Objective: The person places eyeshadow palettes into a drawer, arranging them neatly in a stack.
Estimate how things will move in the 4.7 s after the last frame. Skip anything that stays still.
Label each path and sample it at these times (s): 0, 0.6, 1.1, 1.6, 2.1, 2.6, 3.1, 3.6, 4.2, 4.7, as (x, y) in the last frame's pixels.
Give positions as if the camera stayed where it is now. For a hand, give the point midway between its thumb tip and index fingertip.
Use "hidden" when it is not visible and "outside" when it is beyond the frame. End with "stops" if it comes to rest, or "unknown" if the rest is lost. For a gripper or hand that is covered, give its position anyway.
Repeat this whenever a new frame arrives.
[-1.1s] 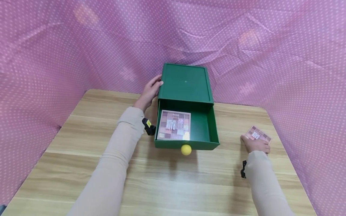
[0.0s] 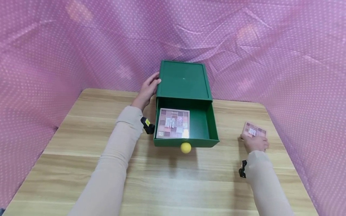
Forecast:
pink eyeshadow palette: (254, 132) (249, 125) (247, 115) (247, 105) (242, 96) (230, 93) (210, 98) (194, 110) (186, 120) (181, 124)
right hand: (251, 138) (247, 130) (246, 121) (246, 112) (241, 102) (231, 101) (216, 104) (202, 113) (195, 121) (189, 124)

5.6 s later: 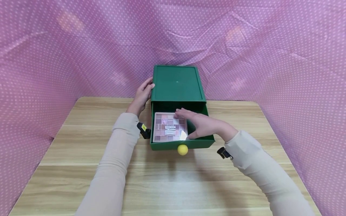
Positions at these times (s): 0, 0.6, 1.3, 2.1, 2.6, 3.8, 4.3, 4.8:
green drawer with yellow knob: (182, 134) (182, 134) (182, 134) (182, 134) (182, 134) (183, 129) (182, 122) (180, 117)
right hand: (178, 126) (179, 131) (172, 164) (176, 162) (175, 155) (177, 145) (176, 137) (174, 128)

